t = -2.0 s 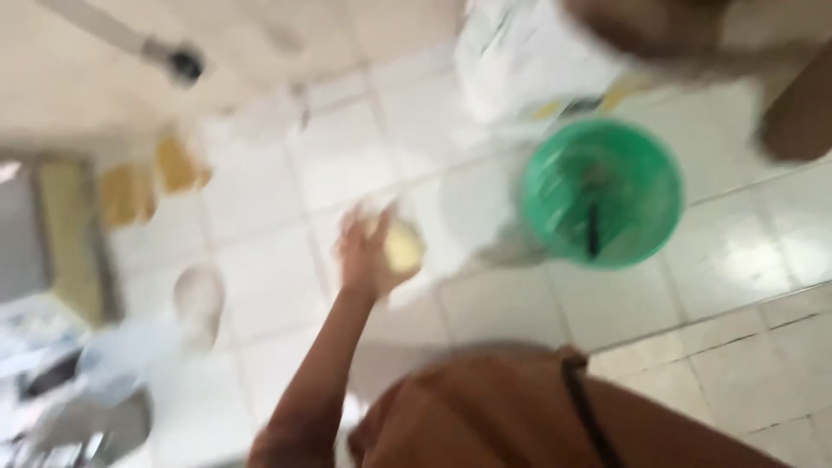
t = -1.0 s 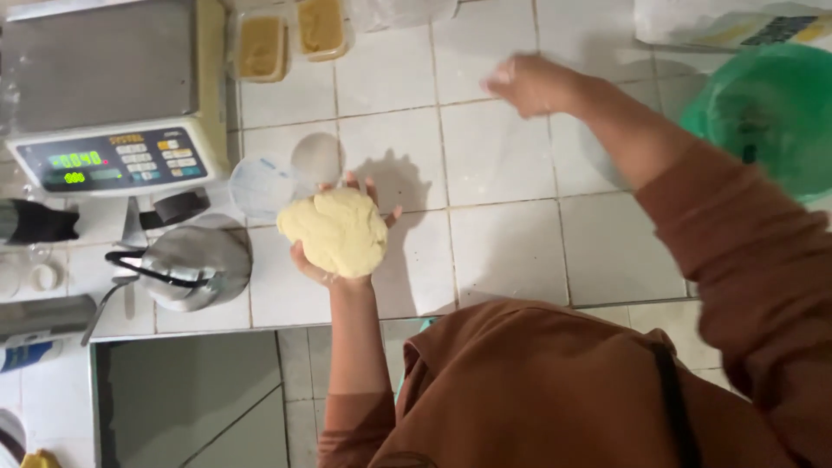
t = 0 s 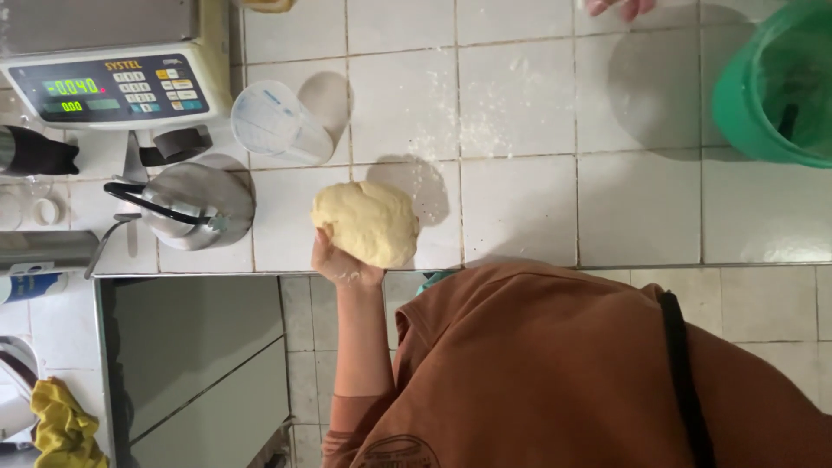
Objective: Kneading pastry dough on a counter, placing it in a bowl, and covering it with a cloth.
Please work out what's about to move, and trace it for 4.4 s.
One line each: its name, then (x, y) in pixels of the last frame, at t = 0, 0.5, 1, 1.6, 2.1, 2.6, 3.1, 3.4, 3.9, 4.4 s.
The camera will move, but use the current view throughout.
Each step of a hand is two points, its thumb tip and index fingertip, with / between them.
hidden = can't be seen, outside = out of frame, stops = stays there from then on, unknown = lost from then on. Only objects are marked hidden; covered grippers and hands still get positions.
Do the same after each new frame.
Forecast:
pale yellow dough ball: (367, 222) (349, 202) (497, 148) (471, 139) stops
left hand: (320, 231)/(345, 188) (281, 208)/(327, 163) (470, 130)/(440, 137) (510, 69)/(472, 36) (548, 110)/(552, 94) (520, 83)/(540, 83) (533, 108)/(540, 89) (541, 98)/(548, 94) (493, 44)/(516, 63) (555, 113)/(534, 58)
right hand: (526, 63)/(525, 53) (479, 152)/(484, 138) (541, 93)/(530, 95) (588, 77)/(479, 88) (657, 15)/outside (640, 34)/outside (635, 22)/outside (633, 39)/outside (553, 64)/(507, 36) (507, 61)/(483, 71)

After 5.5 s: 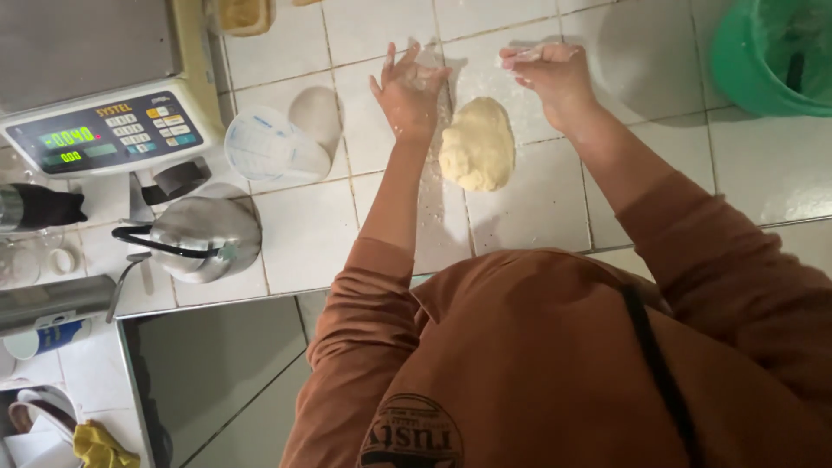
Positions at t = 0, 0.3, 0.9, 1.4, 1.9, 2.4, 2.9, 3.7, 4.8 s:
pale yellow dough ball: (477, 144) (482, 161) (474, 83) (483, 88) (441, 25) (479, 97) (426, 161) hidden (529, 75)
left hand: (450, 70)/(442, 68) (474, 107)/(477, 105) (499, 63)/(479, 16) (485, 109)/(477, 110) (425, 33)/(402, 0) (481, 144)/(458, 101) (466, 183)/(456, 175) (446, 164)/(439, 147) (520, 119)/(540, 69)
right hand: (515, 61)/(506, 58) (467, 105)/(470, 109) (502, 60)/(525, 26) (485, 90)/(507, 95) (420, 21)/outside (527, 137)/(501, 77) (434, 150)/(439, 123) (449, 164)/(447, 143) (525, 160)/(549, 110)

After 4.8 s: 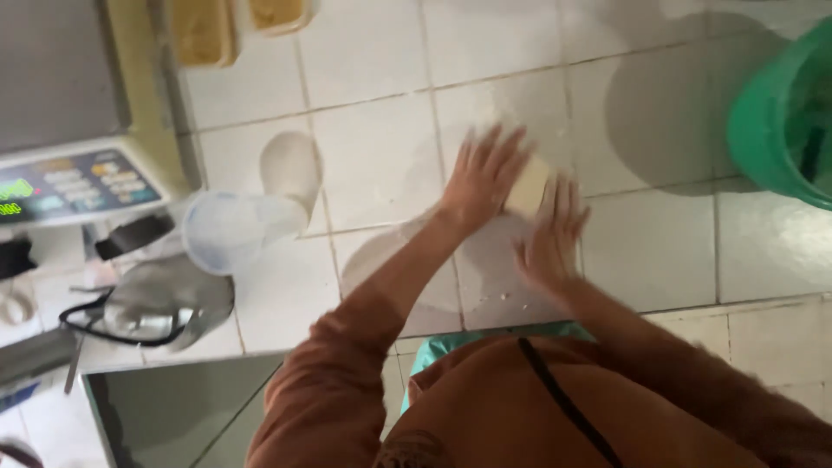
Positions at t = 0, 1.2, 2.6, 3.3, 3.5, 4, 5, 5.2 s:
pale yellow dough ball: (523, 177) (523, 164) (509, 161) (508, 74) (507, 106) (506, 188) (501, 142) (500, 134)
left hand: (511, 186)/(535, 142) (490, 213)/(461, 177) (496, 113)/(494, 114) (485, 32)/(463, 9) (500, 126)/(476, 74) (518, 204)/(482, 164) (498, 175)/(493, 151) (470, 77)/(456, 45)
right hand: (515, 230)/(542, 184) (476, 96)/(499, 47) (523, 114)/(531, 111) (506, 20)/outside (528, 111)/(542, 82) (510, 162)/(503, 131) (502, 172)/(504, 145) (480, 59)/(495, 36)

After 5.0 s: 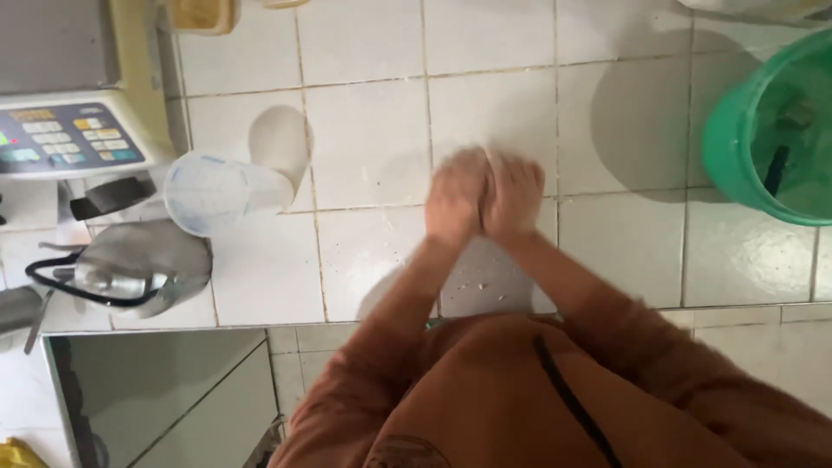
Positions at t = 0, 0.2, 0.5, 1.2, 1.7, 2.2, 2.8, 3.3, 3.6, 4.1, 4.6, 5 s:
pale yellow dough ball: (490, 141) (489, 133) (489, 130) (488, 185) (484, 137) (472, 136) (554, 171) outside (807, 136) (813, 150) (674, 156) (676, 168)
green plastic bowl: (776, 127) (776, 127) (776, 127) (776, 127) (776, 127) (776, 127) (776, 127) (776, 127) (776, 127) (776, 127) (640, 137) (683, 135)
metal spoon with black handle: (780, 157) (780, 157) (780, 157) (780, 157) (780, 157) (780, 157) (780, 157) outside outside outside stops
left hand: (485, 171)/(481, 148) (465, 75)/(454, 43) (472, 146)/(469, 119) (445, 170)/(454, 152) (447, 124)/(455, 101) (462, 128)/(457, 104) (548, 140)/(541, 110) outside outside/(790, 83) (822, 177)/(826, 128) (678, 171)/(686, 121) (715, 138)/(712, 126)
right hand: (488, 168)/(492, 142) (476, 59)/(491, 38) (479, 145)/(487, 115) (523, 154)/(506, 145) (519, 116)/(501, 99) (482, 135)/(493, 107) (683, 109)/(709, 85) outside outside outside (691, 166)/(712, 129) outside

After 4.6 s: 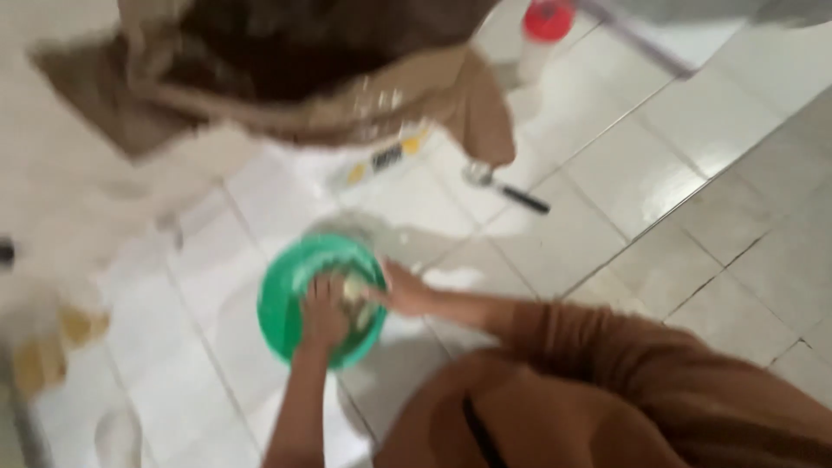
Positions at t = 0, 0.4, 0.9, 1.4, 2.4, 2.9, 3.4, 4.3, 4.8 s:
pale yellow dough ball: (354, 296) (339, 313) hidden hidden hidden hidden hidden hidden hidden
left hand: (364, 303)/(344, 274) (349, 281)/(344, 275) (801, 241)/(797, 235) outside outside outside outside outside outside
right hand: (367, 296)/(379, 260) (487, 293)/(492, 292) (825, 313)/(821, 314) outside outside outside outside outside outside

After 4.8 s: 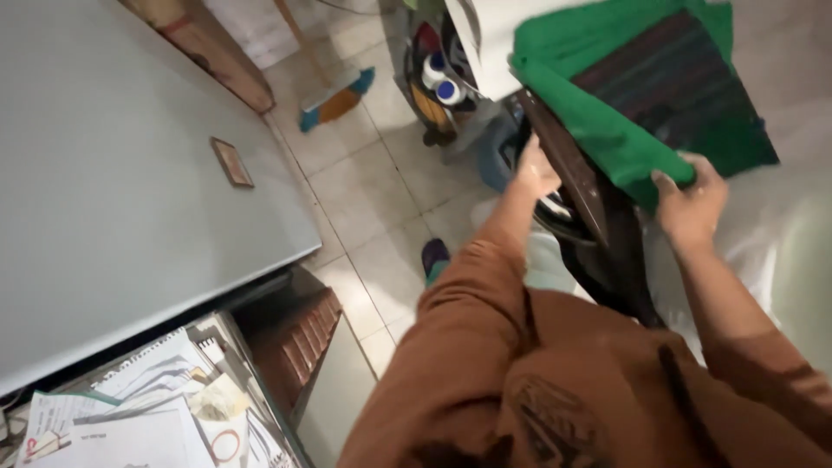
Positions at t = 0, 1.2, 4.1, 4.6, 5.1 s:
green cloth: (618, 130) (619, 127) outside hidden hidden
left hand: (545, 126)/(569, 128) (477, 79)/(473, 69) outside outside outside
right hand: (659, 174)/(673, 163) (655, 185)/(666, 177) outside unknown

